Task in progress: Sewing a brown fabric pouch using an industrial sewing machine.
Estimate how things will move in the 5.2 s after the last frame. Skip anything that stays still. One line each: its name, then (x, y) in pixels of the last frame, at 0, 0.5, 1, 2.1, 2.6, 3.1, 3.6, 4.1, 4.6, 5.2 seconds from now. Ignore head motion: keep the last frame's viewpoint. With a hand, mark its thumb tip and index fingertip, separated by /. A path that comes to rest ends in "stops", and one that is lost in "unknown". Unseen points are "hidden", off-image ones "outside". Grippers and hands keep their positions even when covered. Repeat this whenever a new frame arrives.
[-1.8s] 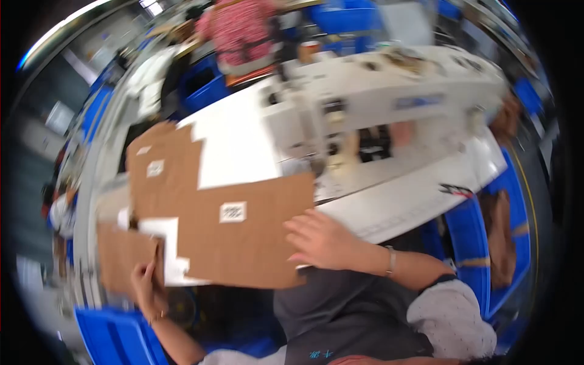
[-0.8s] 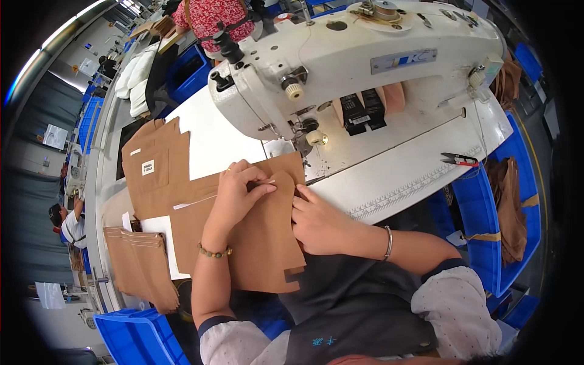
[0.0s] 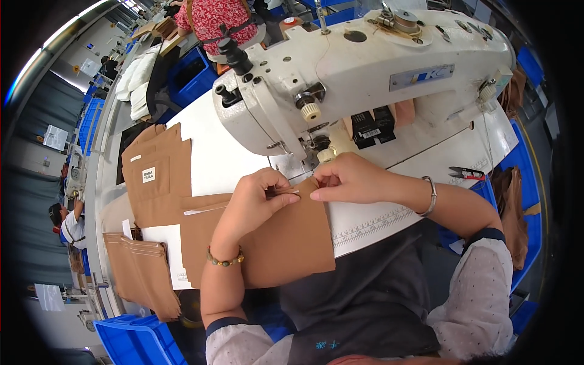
plain brown fabric panel with white strip: (261, 239) (261, 236) (263, 238) (259, 248) (246, 247) (263, 237) (266, 232) stops
left hand: (295, 198)/(283, 193) (298, 191)/(290, 191) (292, 192)/(283, 194) (253, 187)/(250, 190) (280, 170)/(280, 169) (296, 172)/(295, 174) (296, 169)/(293, 171) (297, 166)/(286, 166) (294, 160)/(291, 147) (292, 163)/(287, 153)
right hand: (316, 195)/(321, 190) (311, 194)/(303, 188) (311, 198)/(308, 193) (306, 250)/(316, 243) (283, 254)/(295, 259) (322, 193)/(322, 190) (326, 191)/(323, 186) (327, 191)/(319, 184) (328, 185)/(314, 176) (327, 184)/(313, 174)

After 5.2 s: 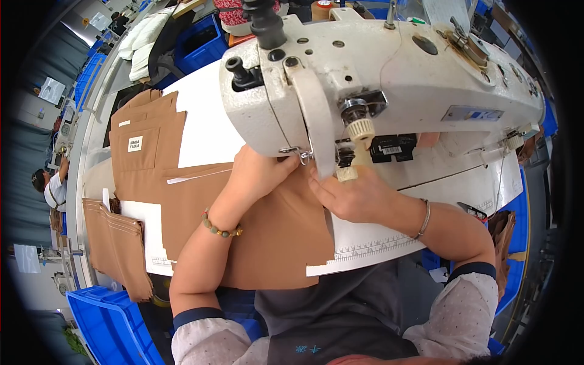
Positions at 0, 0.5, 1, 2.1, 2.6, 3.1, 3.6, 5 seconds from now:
plain brown fabric panel with white strip: (255, 228) (254, 227) (250, 228) (246, 214) (234, 211) stops
black care label: hidden hidden hidden hidden hidden (403, 135) (314, 219) (312, 184)
left hand: (295, 161)/(292, 148) (285, 167)/(272, 153) (293, 191)/(300, 175) (176, 202)/(162, 188) (151, 211)/(157, 227) (159, 214)/(147, 209) (312, 214)/(326, 209) (302, 188)/(305, 171)
right hand: (330, 193)/(317, 179) (325, 223)/(318, 210) (325, 221)/(318, 212) (326, 229)/(334, 222) (327, 226)/(332, 220) (396, 153)/(399, 149) (341, 248)/(350, 248) (322, 188)/(330, 174)

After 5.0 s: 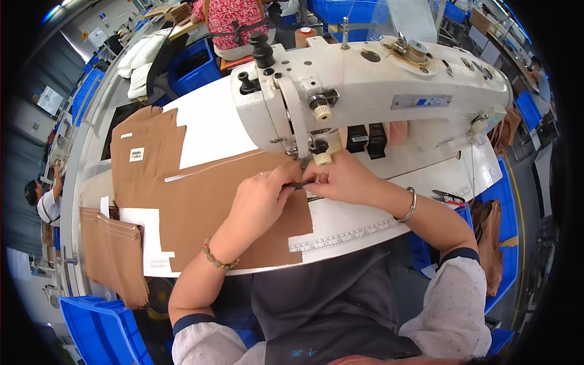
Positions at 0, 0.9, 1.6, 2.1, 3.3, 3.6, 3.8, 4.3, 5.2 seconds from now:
plain brown fabric panel with white strip: (224, 212) (224, 212) (224, 212) (237, 197) (215, 197) (214, 196) (214, 195) (215, 195) (221, 195)
black care label: (297, 184) (297, 183) (295, 189) (257, 213) (288, 187) (289, 188) (289, 190) (290, 189) (275, 188)
left hand: (289, 189)/(291, 174) (282, 188)/(280, 177) (291, 190)/(286, 182) (261, 211)/(256, 208) (283, 183)/(279, 182) (284, 183)/(277, 183) (283, 184)/(277, 183) (286, 183)/(280, 182) (226, 192)/(209, 185)
right hand: (306, 187)/(313, 175) (315, 185)/(312, 177) (315, 190)/(317, 186) (315, 233)/(307, 223) (310, 231)/(317, 223) (311, 235)/(308, 220) (312, 234)/(307, 220) (312, 236)/(308, 220) (315, 202)/(300, 190)

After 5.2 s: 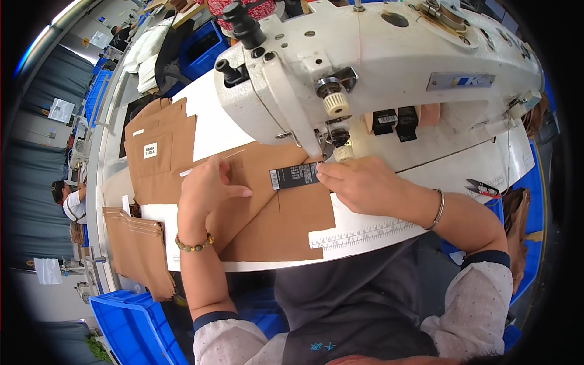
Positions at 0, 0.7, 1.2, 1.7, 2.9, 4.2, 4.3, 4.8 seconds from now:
plain brown fabric panel with white strip: (242, 182) (263, 175) (253, 170) (250, 171) (236, 162) (231, 152) (229, 149) (222, 143)
brown fabric panel with pocket and white tag: (278, 228) (222, 222) (226, 221) (227, 224) (227, 204) (217, 191) (215, 187) (211, 181)
black care label: (296, 175) (324, 166) (324, 166) hidden hidden hidden hidden hidden
left hand: (244, 182)/(226, 176) (289, 214)/(296, 176) (300, 195)/(311, 181) (307, 198)/(317, 182) (307, 178)/(315, 160) (289, 181)/(310, 170) (288, 175)/(308, 164) (288, 161)/(301, 151)
right hand: (341, 189)/(324, 177) (336, 191)/(335, 184) (337, 192)/(328, 180) (341, 178)/(332, 173) (340, 167)/(340, 164) (338, 176)/(328, 171) (338, 172)/(335, 167) (337, 176)/(338, 172)

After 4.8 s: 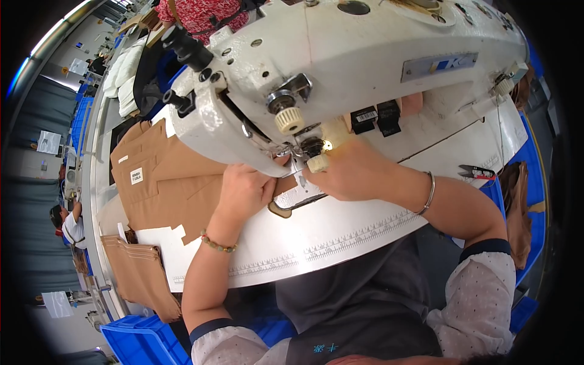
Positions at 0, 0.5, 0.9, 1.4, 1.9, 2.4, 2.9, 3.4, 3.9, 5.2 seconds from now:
plain brown fabric panel with white strip: (203, 162) (188, 164) (237, 239) (266, 243) (268, 239) (269, 240) (269, 239) (265, 239) (269, 236) (276, 236)
brown fabric panel with pocket and white tag: (196, 203) (237, 196) (285, 260) (302, 297) (299, 293) (300, 292) (299, 292) (297, 292) (306, 287) hidden
left hand: (271, 171)/(283, 159) (232, 166)/(230, 155) (247, 227)/(225, 217) (282, 190)/(277, 179) (287, 178)/(277, 170) (288, 174)/(280, 174) (288, 173)/(279, 176) (286, 197)/(296, 174) (288, 190)/(295, 164) (323, 297)/(334, 292)
right hand: (323, 180)/(323, 176) (303, 218)/(286, 199) (302, 235)/(291, 210) (315, 217)/(315, 211) (317, 217)/(309, 210) (323, 217)/(310, 208) (320, 215)/(310, 203) (322, 213)/(313, 203) (323, 203)/(315, 193) (342, 289)/(341, 289)

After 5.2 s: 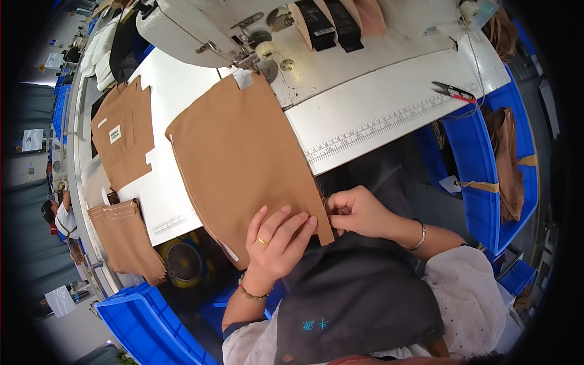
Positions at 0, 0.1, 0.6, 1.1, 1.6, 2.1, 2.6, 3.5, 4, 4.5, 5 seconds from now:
plain brown fabric panel with white strip: (246, 164) (247, 163) (247, 164) (245, 164) (245, 168) (246, 173) (237, 163) (221, 140) (213, 135) (188, 121) (189, 119)
left hand: (303, 230)/(313, 221) (305, 230)/(316, 221) (308, 234)/(317, 224) (309, 232)/(316, 226) (208, 235)/(210, 233) (207, 234)/(209, 237) (196, 206)/(196, 213) (182, 158)/(180, 170) (175, 136)/(173, 147) (235, 119)/(241, 101) (245, 115)/(259, 100)
right hand: (323, 221)/(322, 221) (327, 225)/(325, 227) (331, 234)/(328, 241) (342, 224)/(345, 217) (339, 235)/(342, 229) (342, 232)/(342, 227) (333, 203)/(328, 195) (300, 146)/(310, 142) (284, 114)/(288, 112) (289, 104)/(290, 102) (290, 104)/(293, 100)

